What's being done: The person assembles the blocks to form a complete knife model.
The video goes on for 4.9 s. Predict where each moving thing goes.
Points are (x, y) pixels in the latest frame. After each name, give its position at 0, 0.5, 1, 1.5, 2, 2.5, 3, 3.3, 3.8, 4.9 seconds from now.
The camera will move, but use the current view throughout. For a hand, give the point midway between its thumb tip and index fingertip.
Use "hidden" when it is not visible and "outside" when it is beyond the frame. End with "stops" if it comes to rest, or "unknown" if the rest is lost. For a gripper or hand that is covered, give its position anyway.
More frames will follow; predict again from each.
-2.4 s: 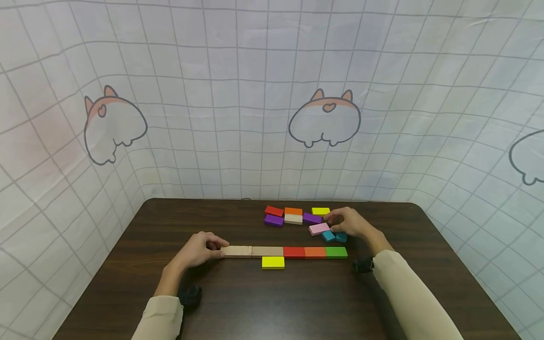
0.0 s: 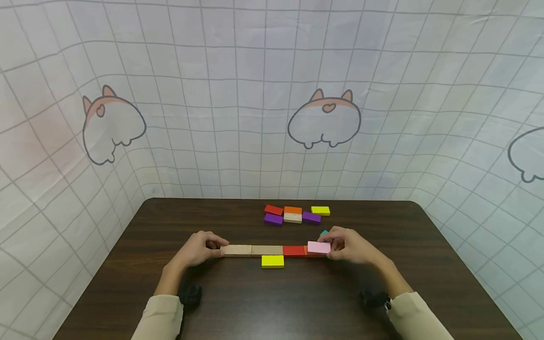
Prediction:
pink rectangular block: (319, 247) (308, 261) (302, 263) (303, 264) (303, 264) (300, 263) (298, 261) stops
right hand: (320, 247) (309, 259) (304, 260) (304, 261) (305, 261) (303, 260) (300, 258) (299, 258) (298, 258) (313, 230)

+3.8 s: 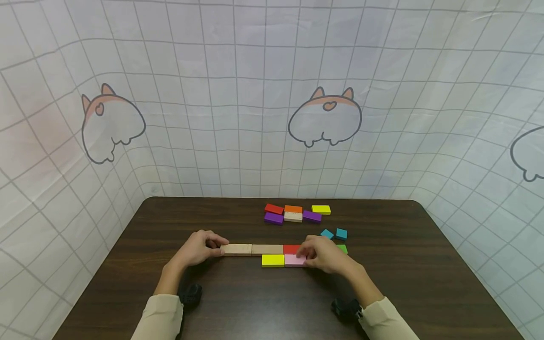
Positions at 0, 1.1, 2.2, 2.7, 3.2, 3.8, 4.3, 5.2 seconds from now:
purple rectangular block: (312, 216) (312, 216) (312, 216) (312, 217) (314, 215) (320, 222) (329, 242) (325, 261)
right hand: (299, 257) (313, 229) (316, 214) (313, 215) (315, 215) (321, 223) (329, 241) (326, 258)

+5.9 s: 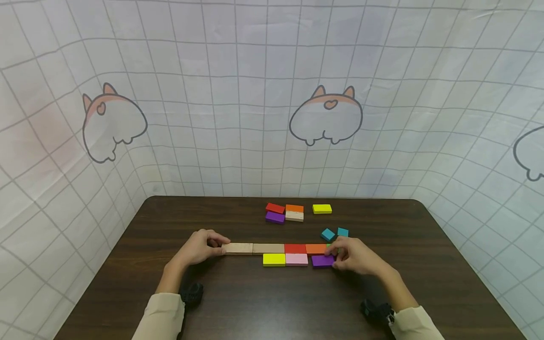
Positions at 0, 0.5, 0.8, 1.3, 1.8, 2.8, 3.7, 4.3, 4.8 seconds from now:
yellow rectangular block: (322, 208) (322, 208) (322, 208) (322, 208) (322, 208) (322, 208) (317, 214) (309, 250) (293, 272)
right hand: (327, 257) (324, 257) (322, 256) (321, 256) (323, 252) (323, 206) (318, 213) (311, 248) (296, 267)

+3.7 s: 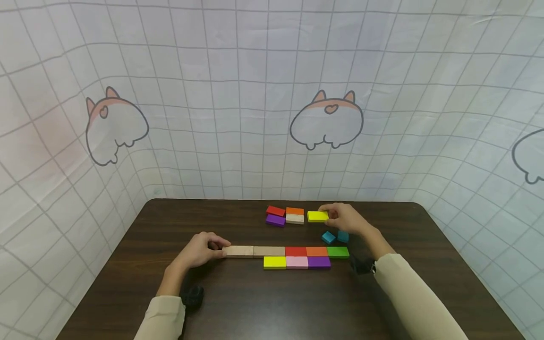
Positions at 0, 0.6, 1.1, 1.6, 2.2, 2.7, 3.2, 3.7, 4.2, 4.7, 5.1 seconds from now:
yellow rectangular block: (318, 216) (310, 253) (294, 275) (290, 279) (287, 277) (281, 275) (276, 274) stops
right hand: (319, 216) (312, 251) (298, 270) (293, 273) (291, 272) (286, 271) (282, 270) (281, 270) (284, 264) (299, 226) (300, 219)

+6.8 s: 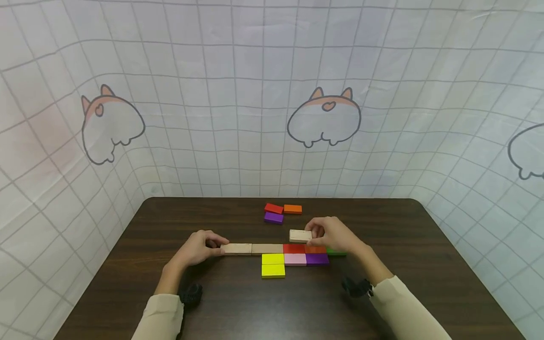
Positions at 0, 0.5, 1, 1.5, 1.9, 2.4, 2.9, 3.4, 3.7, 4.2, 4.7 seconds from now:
short plain wooden block: (300, 235) (304, 265) (301, 269) (298, 270) stops
right hand: (305, 237) (308, 262) (306, 266) (304, 267) (302, 267) (301, 267) (301, 267) (311, 248) (310, 228) (298, 212) (298, 209)

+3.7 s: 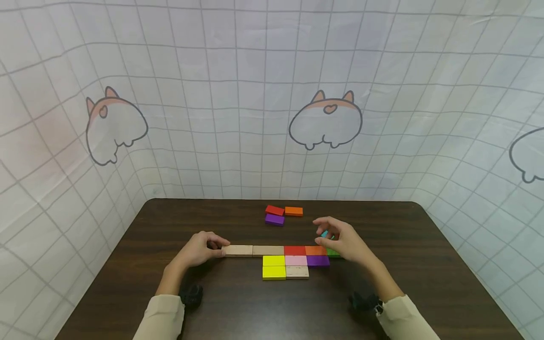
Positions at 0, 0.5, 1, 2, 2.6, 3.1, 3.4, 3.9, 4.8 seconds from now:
orange rectangular block: (293, 211) (293, 211) (293, 211) (295, 216) (305, 226) (325, 246) (331, 259) (330, 272) (327, 273)
right hand: (311, 230) (299, 214) (299, 211) (298, 216) (307, 227) (326, 246) (332, 258) (332, 268) (331, 268)

